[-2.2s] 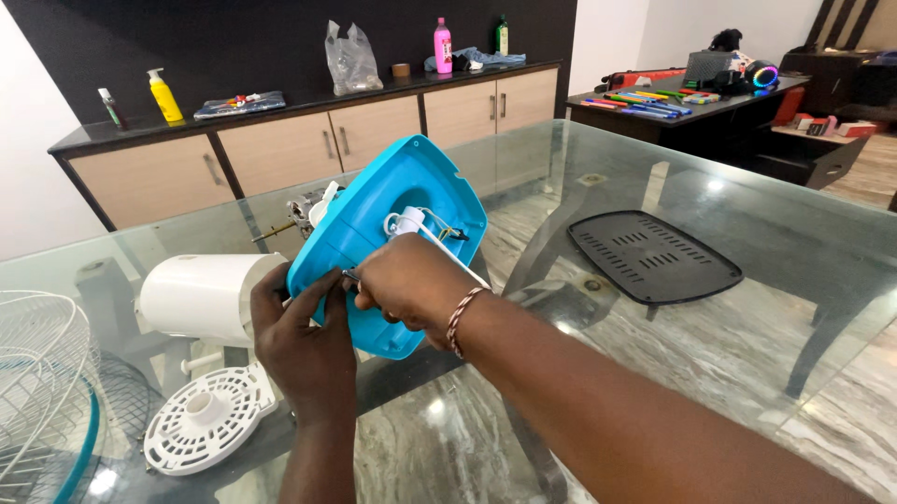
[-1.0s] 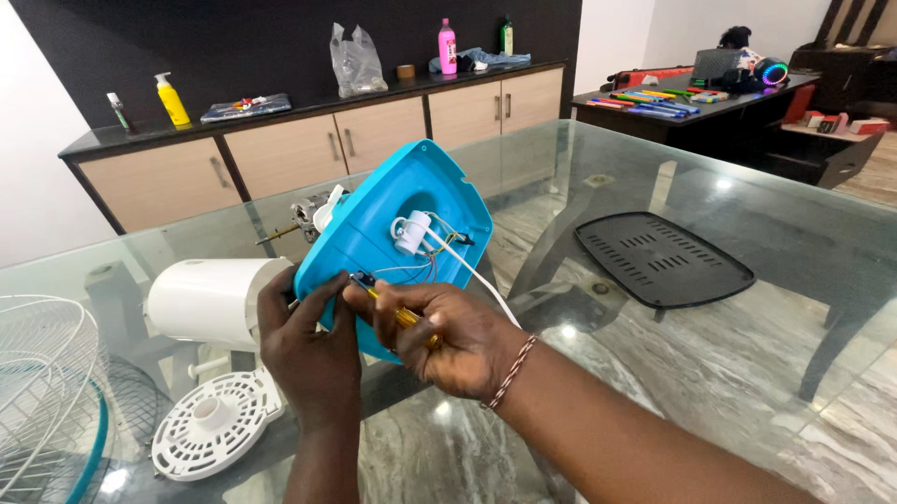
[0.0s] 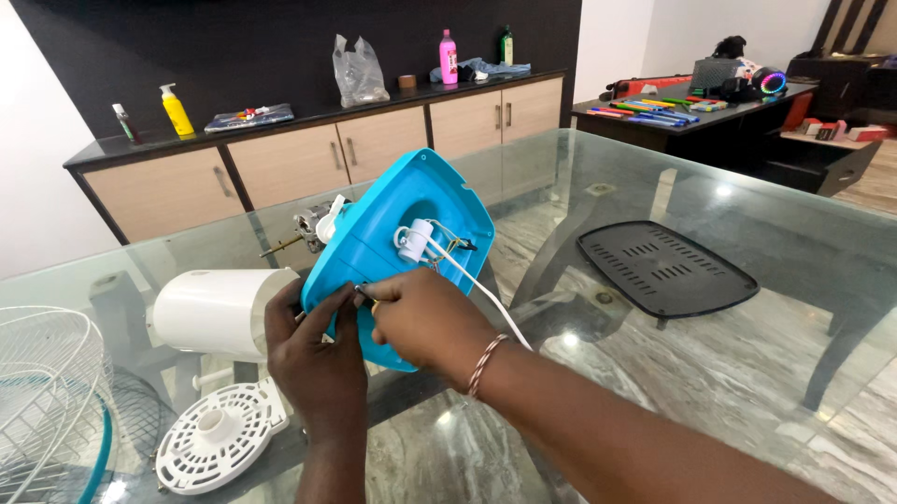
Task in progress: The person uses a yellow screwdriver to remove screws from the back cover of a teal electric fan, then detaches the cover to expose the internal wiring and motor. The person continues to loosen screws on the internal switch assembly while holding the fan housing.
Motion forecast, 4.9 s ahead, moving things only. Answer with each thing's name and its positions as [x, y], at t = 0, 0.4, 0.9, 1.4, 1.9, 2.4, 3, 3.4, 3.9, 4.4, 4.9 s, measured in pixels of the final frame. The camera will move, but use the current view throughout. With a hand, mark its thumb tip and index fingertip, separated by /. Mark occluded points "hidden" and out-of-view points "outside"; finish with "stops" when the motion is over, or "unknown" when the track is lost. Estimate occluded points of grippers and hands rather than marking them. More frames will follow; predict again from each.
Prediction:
yellow screwdriver: [370, 295] [378, 302] [388, 310] [381, 299] [389, 309] [393, 314] [383, 304] [377, 298] [398, 312] [389, 302] [376, 295]
right hand: [379, 313]/[360, 305] [385, 317]/[367, 300] [395, 305]/[391, 310] [384, 309]/[381, 298] [384, 322]/[382, 306] [392, 310]/[367, 310] [390, 322]/[392, 317] [383, 308]/[385, 330] [396, 306]/[364, 320] [395, 307]/[390, 312] [394, 315]/[383, 300]

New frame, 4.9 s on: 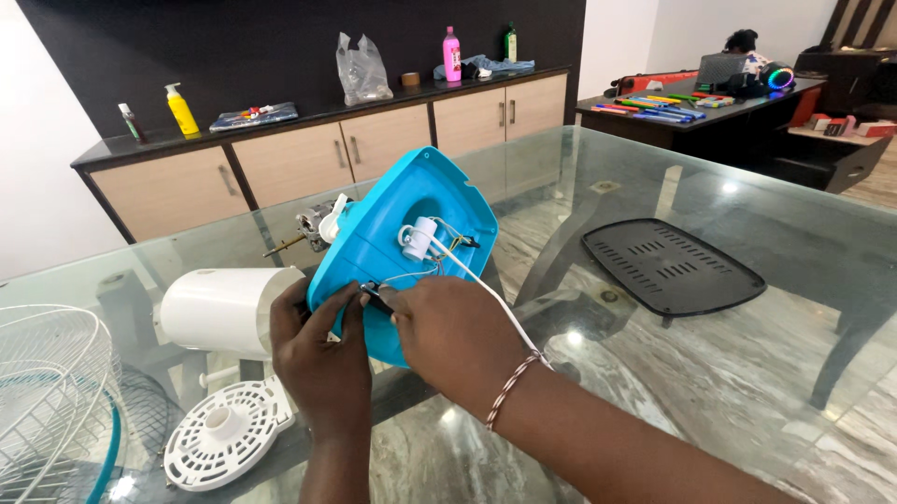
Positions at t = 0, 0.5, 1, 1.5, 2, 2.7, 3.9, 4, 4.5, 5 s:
yellow screwdriver: [378, 294] [396, 298] [396, 299] [393, 300] [395, 288] [396, 271] [387, 269] [385, 268] [394, 277] [418, 316]
left hand: [361, 301]/[350, 285] [365, 300]/[353, 284] [366, 298]/[351, 283] [366, 299]/[353, 283] [374, 300]/[362, 283] [376, 300]/[363, 284] [379, 307]/[366, 283] [379, 309]/[366, 283] [379, 305]/[367, 281] [377, 296]/[366, 271]
right hand: [397, 315]/[386, 299] [400, 307]/[404, 327] [400, 304]/[406, 330] [398, 306]/[407, 331] [392, 298]/[399, 299] [384, 288]/[406, 285] [381, 289]/[408, 281] [379, 288]/[405, 276] [386, 295]/[408, 272] [413, 327]/[413, 299]

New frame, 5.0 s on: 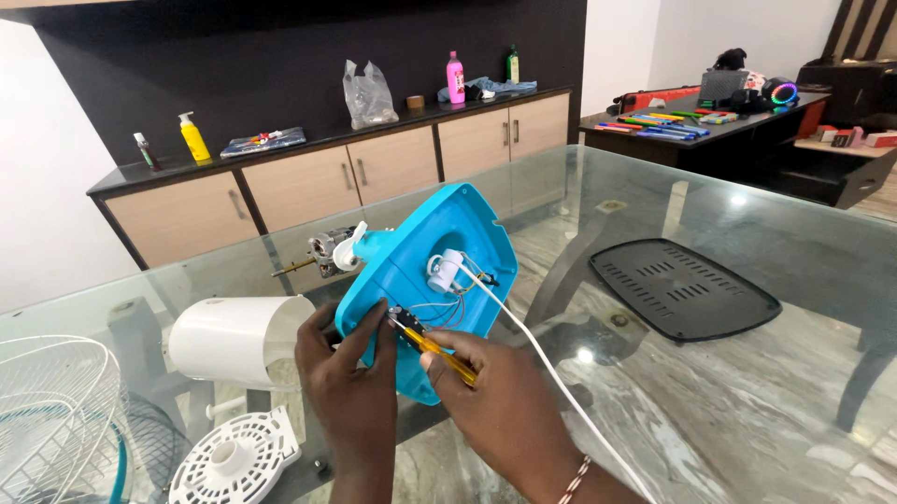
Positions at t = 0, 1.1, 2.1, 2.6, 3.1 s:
yellow screwdriver: [433, 349] [427, 334] [425, 341] [397, 329] [424, 351]
left hand: [392, 328]/[381, 303] [388, 333]/[376, 309] [384, 332]/[372, 311] [382, 335]/[370, 315] [378, 334]/[364, 313]
right hand: [429, 362]/[428, 331] [428, 335]/[426, 343] [428, 335]/[422, 357] [415, 353]/[406, 335] [415, 344]/[401, 355]

